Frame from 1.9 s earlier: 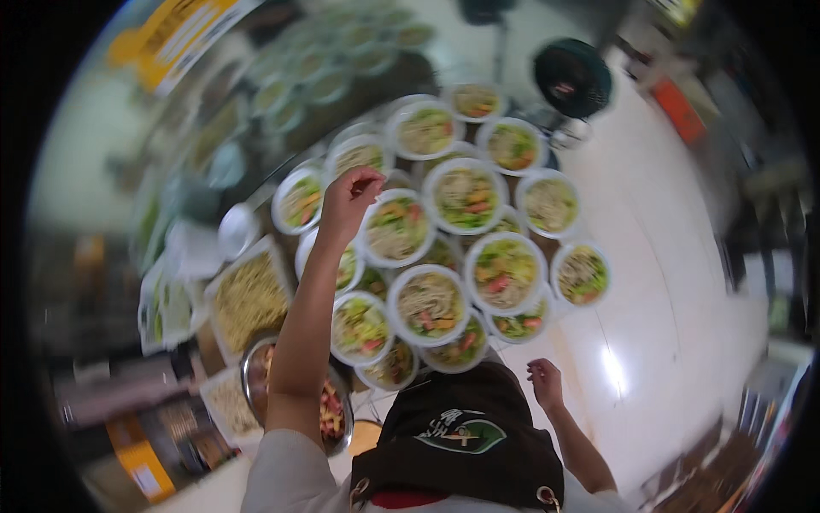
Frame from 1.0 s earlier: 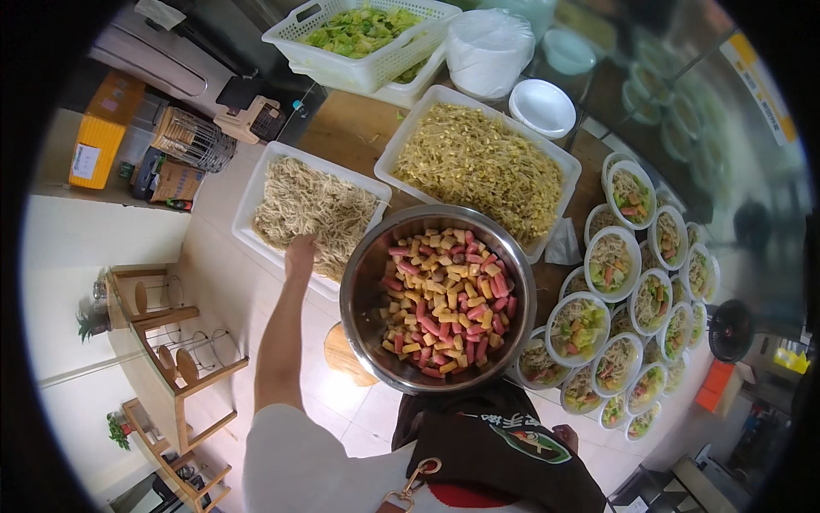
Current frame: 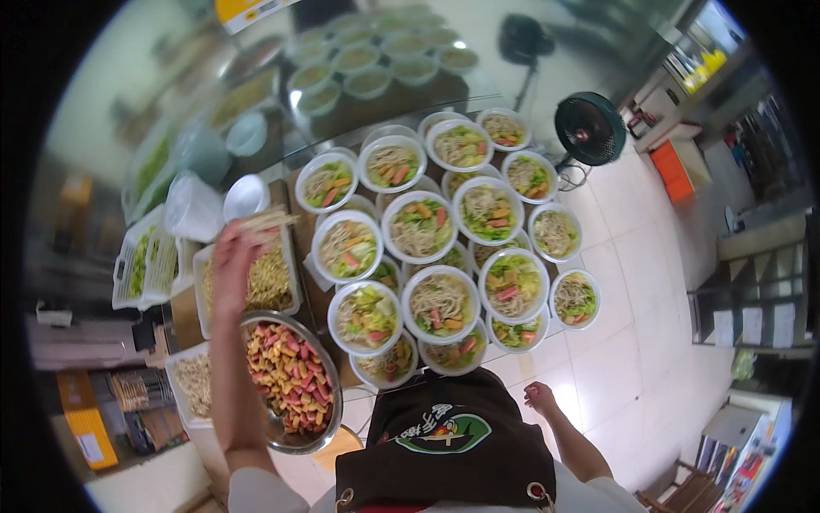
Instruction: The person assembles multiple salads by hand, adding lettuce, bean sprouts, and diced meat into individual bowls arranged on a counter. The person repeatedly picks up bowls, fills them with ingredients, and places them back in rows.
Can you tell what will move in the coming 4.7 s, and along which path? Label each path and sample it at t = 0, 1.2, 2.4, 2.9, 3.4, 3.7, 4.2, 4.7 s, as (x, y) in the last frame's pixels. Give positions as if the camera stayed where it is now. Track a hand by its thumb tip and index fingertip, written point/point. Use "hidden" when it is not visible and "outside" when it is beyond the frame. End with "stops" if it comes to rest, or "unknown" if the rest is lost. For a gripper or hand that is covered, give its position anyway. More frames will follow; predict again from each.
small bunch of pale noodles: (265, 224) (507, 298) (516, 298) (519, 295) stops
small bunch of pale noodles: hidden hidden hidden hidden hidden hidden (190, 411) (310, 301)
left hand: (244, 233)/(251, 221) (510, 314)/(517, 305) (510, 306)/(515, 300) (518, 315)/(530, 303) (238, 366)/(238, 364) (229, 407)/(224, 408) (191, 406)/(192, 405) (304, 305)/(305, 292)
right hand: (526, 389)/(524, 392) (530, 406)/(527, 407) (539, 372)/(534, 370) (549, 312)/(548, 307) (543, 359)/(539, 362) (548, 388)/(547, 388) (520, 391)/(517, 393) (521, 393)/(520, 396)

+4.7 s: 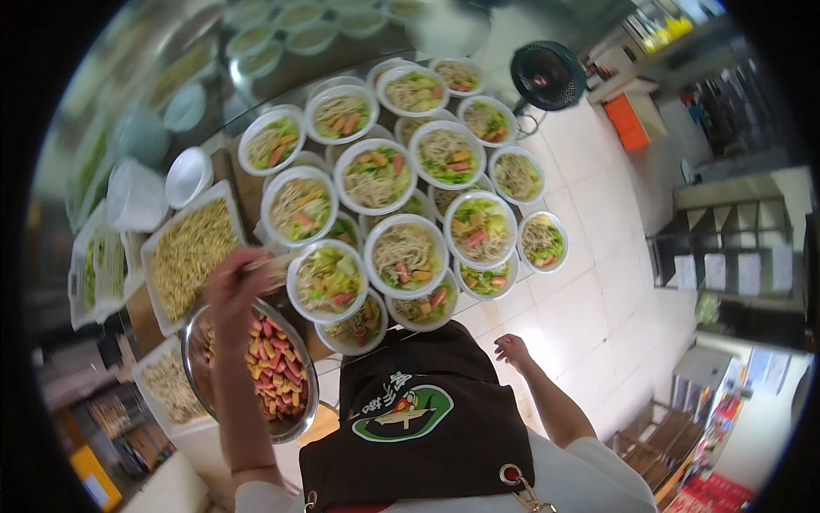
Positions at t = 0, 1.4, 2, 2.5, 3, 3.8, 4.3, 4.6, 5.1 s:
small bunch of pale noodles: (266, 268) (504, 229) (501, 237) (489, 246) (403, 209) (278, 259) (308, 291) (312, 285) (315, 278)
left hand: (261, 274)/(260, 259) (503, 229)/(508, 224) (489, 244)/(497, 234) (490, 247)/(494, 239) (406, 209)/(407, 201) (272, 261)/(272, 251) (308, 305)/(305, 287) (309, 291)/(306, 276) (335, 294)/(337, 288)
right hand: (497, 341)/(495, 345) (502, 360)/(498, 362) (504, 254)/(506, 230) (493, 252)/(495, 247) (505, 246)/(505, 239) (489, 265)/(488, 260) (483, 269)/(480, 265) (474, 276)/(471, 274) (461, 286)/(457, 283)

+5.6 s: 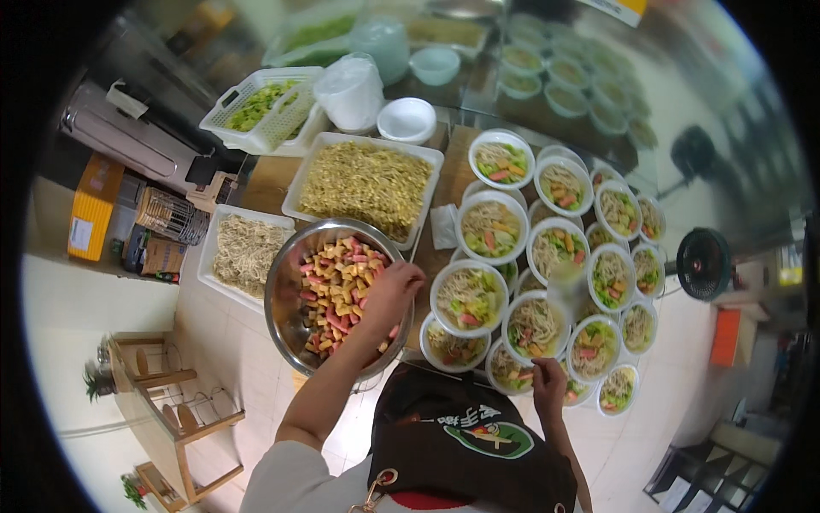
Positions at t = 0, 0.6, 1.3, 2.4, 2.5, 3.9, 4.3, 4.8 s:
white disposable bowl: (406, 118) (411, 120) (417, 109) (410, 215) (412, 215) (359, 237) (343, 239) (320, 249)
handful of bean sprouts: hidden hidden (332, 172) (416, 229) (418, 230) (383, 251) (372, 252) (341, 261)
handful of pale noodles: hidden hidden hidden hidden hidden hidden (240, 258) (221, 252)
left hand: (419, 284)/(419, 278) (354, 320)/(341, 297) (341, 179)/(340, 162) (342, 183)/(344, 173) (341, 183)/(344, 173) (266, 265)/(261, 253) (245, 257)/(239, 248) (226, 259)/(224, 248)
right hand: (536, 370)/(535, 365) (439, 134)/(453, 135) (450, 107)/(456, 106) (449, 231)/(457, 222) (451, 231)/(459, 223) (416, 243)/(421, 233) (403, 245)/(407, 235) (370, 251)/(373, 238)

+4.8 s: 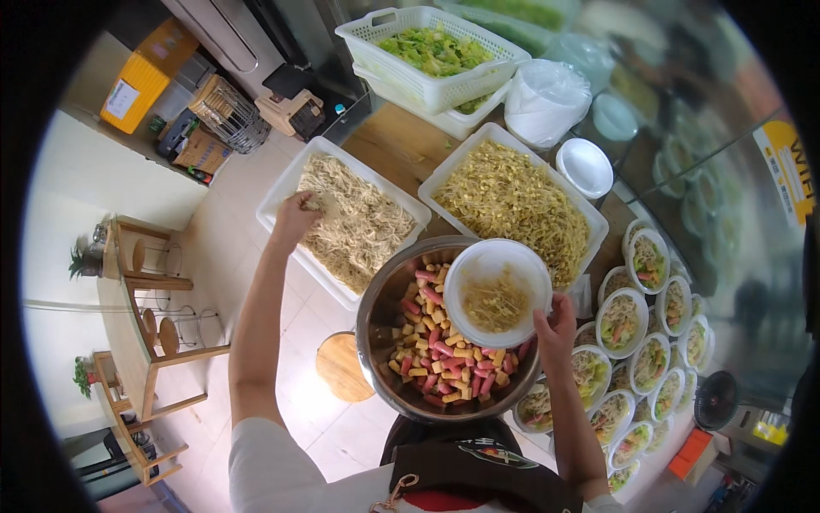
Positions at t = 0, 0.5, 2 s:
white disposable bowl: (497, 292) (442, 281) (498, 291)
handful of bean sprouts: (495, 303) (445, 298) (487, 307)
handful of pale noodles: (314, 203) (445, 266) (501, 292)
left hand: (318, 215)/(320, 199) (430, 273)/(437, 247) (316, 190)/(317, 174)
right hand: (536, 311)/(543, 298) (487, 294)/(492, 282) (533, 316)/(541, 307)

